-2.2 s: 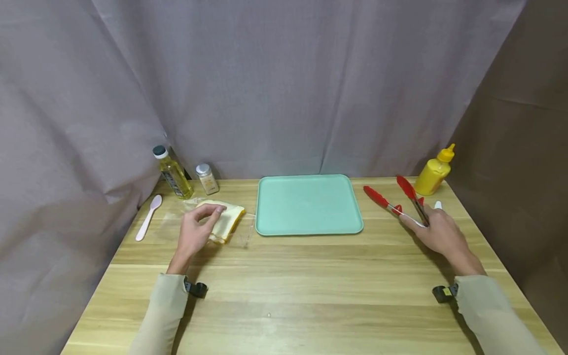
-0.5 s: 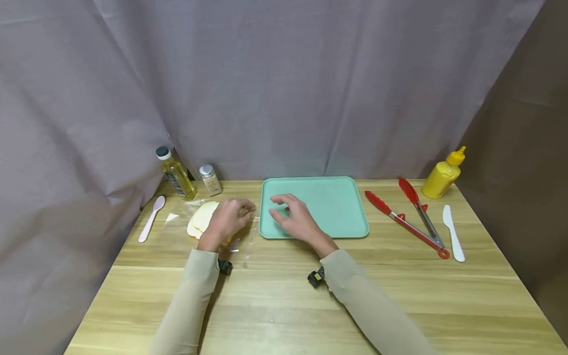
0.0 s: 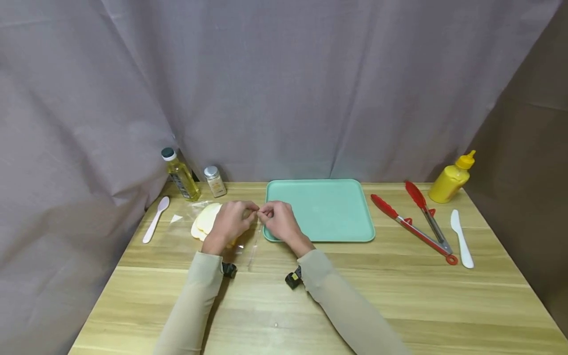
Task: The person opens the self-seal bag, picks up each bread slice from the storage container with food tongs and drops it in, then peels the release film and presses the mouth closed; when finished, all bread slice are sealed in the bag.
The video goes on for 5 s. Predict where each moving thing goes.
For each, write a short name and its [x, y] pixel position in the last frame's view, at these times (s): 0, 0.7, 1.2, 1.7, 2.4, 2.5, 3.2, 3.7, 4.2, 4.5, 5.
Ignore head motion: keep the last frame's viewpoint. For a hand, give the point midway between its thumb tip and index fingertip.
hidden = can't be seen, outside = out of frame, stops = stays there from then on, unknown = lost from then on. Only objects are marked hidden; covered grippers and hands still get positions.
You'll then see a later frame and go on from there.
clear self-seal bag with bread slices: [213, 223] [225, 230] [227, 232] [225, 231] stops
left hand: [267, 211] [259, 200] [266, 208] stops

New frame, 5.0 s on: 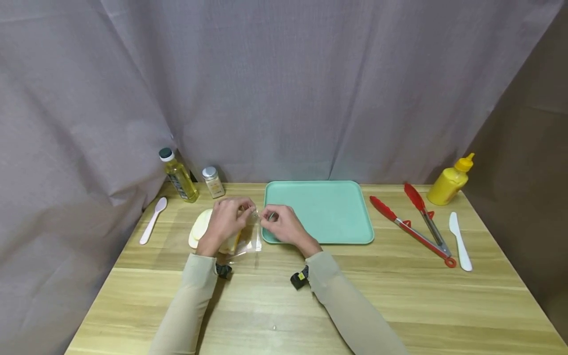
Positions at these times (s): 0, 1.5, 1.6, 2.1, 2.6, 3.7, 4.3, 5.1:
clear self-seal bag with bread slices: [220, 233] [219, 232] [219, 232] [219, 232] [219, 233] [225, 233] [215, 223] [249, 207]
thin clear release film strip: [260, 226] [279, 250] [282, 253] [303, 256] [323, 260] stops
left hand: [265, 209] [263, 209] [263, 209] [263, 210] [264, 206] [259, 212] [243, 191] [254, 165]
right hand: [272, 219] [306, 251] [313, 254] [348, 259] [376, 260] [261, 281] [252, 238] [290, 207]

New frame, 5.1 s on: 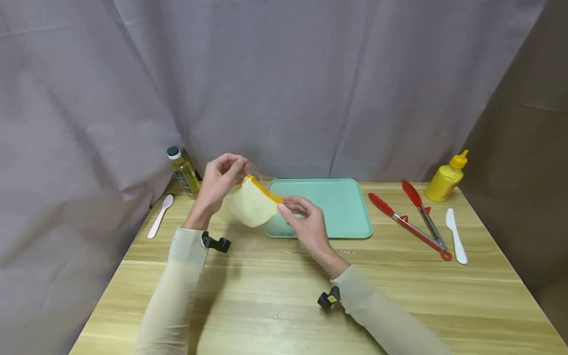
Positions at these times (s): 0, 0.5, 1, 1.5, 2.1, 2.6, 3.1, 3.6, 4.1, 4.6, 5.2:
clear self-seal bag with bread slices: [251, 201] [310, 191] [334, 197] [335, 195] [312, 193] [316, 199] stops
left hand: [257, 162] [282, 152] [303, 160] [312, 172] [291, 161] [292, 162] [290, 163] [287, 163] stops
right hand: [290, 202] [352, 169] [373, 164] [380, 164] [368, 171] [373, 166] [372, 169] [377, 166] [382, 169] [381, 169] [374, 165]

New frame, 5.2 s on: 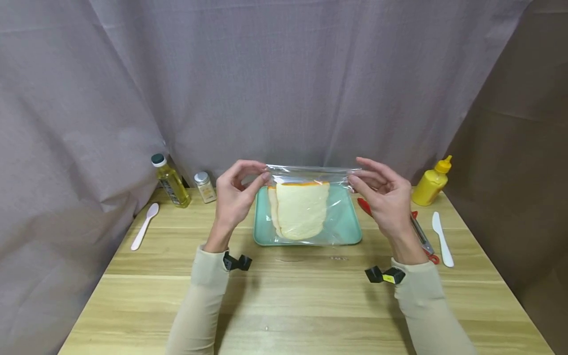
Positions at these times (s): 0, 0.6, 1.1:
clear self-seal bag with bread slices: [304, 207] [252, 216] [208, 232]
left hand: [275, 172] [224, 176] [195, 183]
right hand: [363, 171] [307, 185] [262, 203]

